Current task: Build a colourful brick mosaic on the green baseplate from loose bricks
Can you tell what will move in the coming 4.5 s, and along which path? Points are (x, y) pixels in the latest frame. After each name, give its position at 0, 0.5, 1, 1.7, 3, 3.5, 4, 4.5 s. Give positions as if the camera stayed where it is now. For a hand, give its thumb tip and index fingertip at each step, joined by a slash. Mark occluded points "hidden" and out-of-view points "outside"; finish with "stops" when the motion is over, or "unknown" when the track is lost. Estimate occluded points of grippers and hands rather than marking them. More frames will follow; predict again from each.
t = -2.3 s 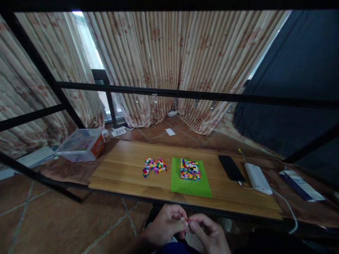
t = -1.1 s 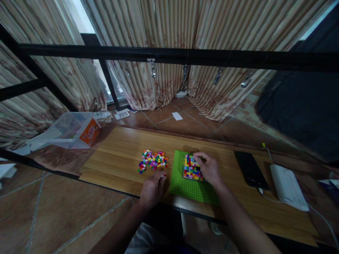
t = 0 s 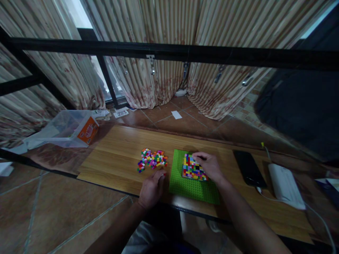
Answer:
small red brick: hidden (165, 174) (165, 175) (200, 167) (195, 155) (195, 156) (193, 156) hidden
right hand: (193, 156)/(192, 156) (172, 177)/(168, 172) (167, 177)/(162, 178) (201, 168)/(201, 166) (195, 157)/(195, 156) stops

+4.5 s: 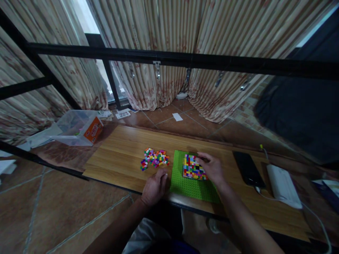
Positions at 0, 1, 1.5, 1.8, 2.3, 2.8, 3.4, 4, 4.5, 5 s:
small white brick: hidden (181, 172) (201, 157) (197, 156) (197, 156) (196, 157) hidden hidden hidden hidden
small pink brick: hidden hidden hidden hidden hidden hidden hidden (163, 152) (174, 162) (189, 170)
left hand: (166, 176)/(169, 173) (168, 180)/(170, 172) (169, 180)/(171, 175) (169, 180)/(171, 174) (170, 179)/(172, 175) (169, 179)/(172, 175) (176, 191)/(175, 179) (176, 191)/(176, 182) (170, 171)/(170, 166) (187, 175)/(186, 175)
right hand: (198, 158)/(197, 155) (182, 174)/(179, 173) (201, 158)/(200, 159) (198, 157)/(197, 157) (196, 158)/(196, 157) (196, 159)/(196, 157) (171, 150)/(168, 150) (164, 153)/(162, 153) (173, 165)/(172, 163) (188, 171)/(187, 170)

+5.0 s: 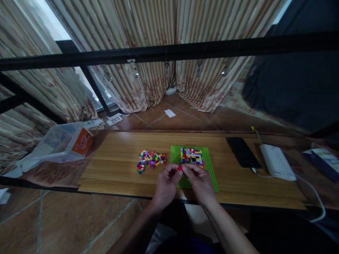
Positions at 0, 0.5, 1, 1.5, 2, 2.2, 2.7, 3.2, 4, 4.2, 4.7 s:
small pink brick: (183, 167) (198, 160) (195, 148) (192, 149) hidden hidden hidden hidden hidden hidden hidden
small magenta brick: (180, 169) (183, 167) (174, 170) (175, 171) (174, 169) (174, 169) (175, 169) (175, 170) (196, 149) stops
left hand: (183, 171)/(182, 172) (185, 170)/(185, 172) (175, 172)/(175, 172) stops
right hand: (183, 167)/(182, 167) (199, 161)/(197, 160) (196, 148)/(195, 147) (193, 150)/(192, 150) (198, 149)/(197, 147) (202, 157)/(198, 154) (178, 171)/(175, 172) (177, 172)/(173, 176) (198, 149)/(194, 149) (197, 149)/(194, 151) (197, 150)/(193, 152)

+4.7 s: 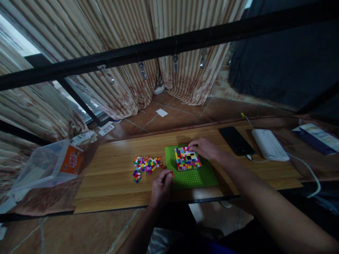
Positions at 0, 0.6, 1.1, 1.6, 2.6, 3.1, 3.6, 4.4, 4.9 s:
small red brick: (173, 175) (172, 172) (170, 172) (171, 174) (191, 147) (191, 147) hidden hidden hidden
small orange brick: hidden hidden hidden hidden hidden hidden (172, 174) (174, 175) (195, 146)
left hand: (171, 175)/(173, 174) (171, 176)/(173, 172) (171, 177)/(169, 167) (171, 177)/(170, 170) (171, 175)/(173, 172) (172, 176)/(173, 172) (171, 176)/(172, 170) (174, 178)/(172, 169) (173, 177)/(174, 172)
right hand: (190, 148)/(187, 150) (186, 165)/(182, 163) (173, 174)/(170, 175) (173, 175)/(170, 179) (193, 146)/(189, 149) (193, 147)/(190, 151) (182, 173)/(176, 171) (177, 175)/(174, 176) (197, 146)/(194, 148)

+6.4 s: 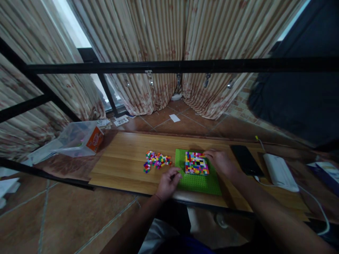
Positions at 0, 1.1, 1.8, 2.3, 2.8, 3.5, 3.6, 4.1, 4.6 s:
small pinkish-red brick: hidden hidden hidden (169, 160) (203, 168) (212, 167) (212, 168) (193, 153) (187, 152)
left hand: (181, 176)/(182, 172) (158, 156)/(160, 154) (145, 161)/(146, 156) (150, 160)/(152, 156) (151, 160)/(152, 156) (152, 160)/(152, 156) (152, 160)/(152, 156) (177, 162)/(179, 156) (182, 163)/(188, 154)
right hand: (206, 155)/(203, 157) (170, 167)/(167, 159) (173, 158)/(170, 159) (170, 160)/(168, 162) (200, 170)/(203, 171) (212, 167)/(212, 166) (212, 168)/(212, 167) (196, 156)/(193, 154) (189, 154)/(187, 153)

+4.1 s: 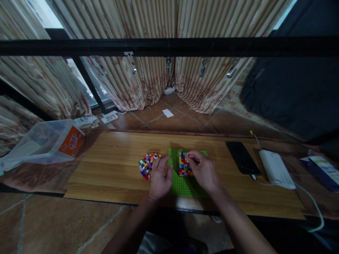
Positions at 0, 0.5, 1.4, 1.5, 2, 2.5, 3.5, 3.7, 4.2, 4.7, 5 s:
small pinkish-red brick: (188, 155) (181, 153) hidden hidden hidden hidden hidden hidden hidden hidden hidden
long yellow brick: (158, 175) (158, 175) (158, 175) (158, 175) (158, 175) (158, 175) (158, 175) (158, 177) (165, 175) (169, 169) (173, 161)
small red brick: hidden hidden hidden hidden hidden hidden hidden (153, 177) (160, 175) (164, 169) (169, 160)
left hand: (170, 166)/(171, 159) (176, 166)/(182, 156) (176, 167)/(181, 155) (177, 167)/(181, 154) (178, 168)/(182, 154) (178, 169)/(182, 155) (152, 186)/(155, 180) (155, 182)/(156, 173) (167, 177)/(168, 179) (172, 168)/(173, 171) (175, 161)/(176, 160)
right hand: (191, 159)/(187, 156) (183, 156)/(181, 154) (182, 158)/(179, 156) (182, 159)/(179, 156) (182, 160)/(179, 157) (183, 160)/(178, 157) (161, 175)/(160, 180) (162, 177)/(160, 181) (170, 178)/(168, 180) (188, 167)/(185, 167) (187, 157)/(184, 160)

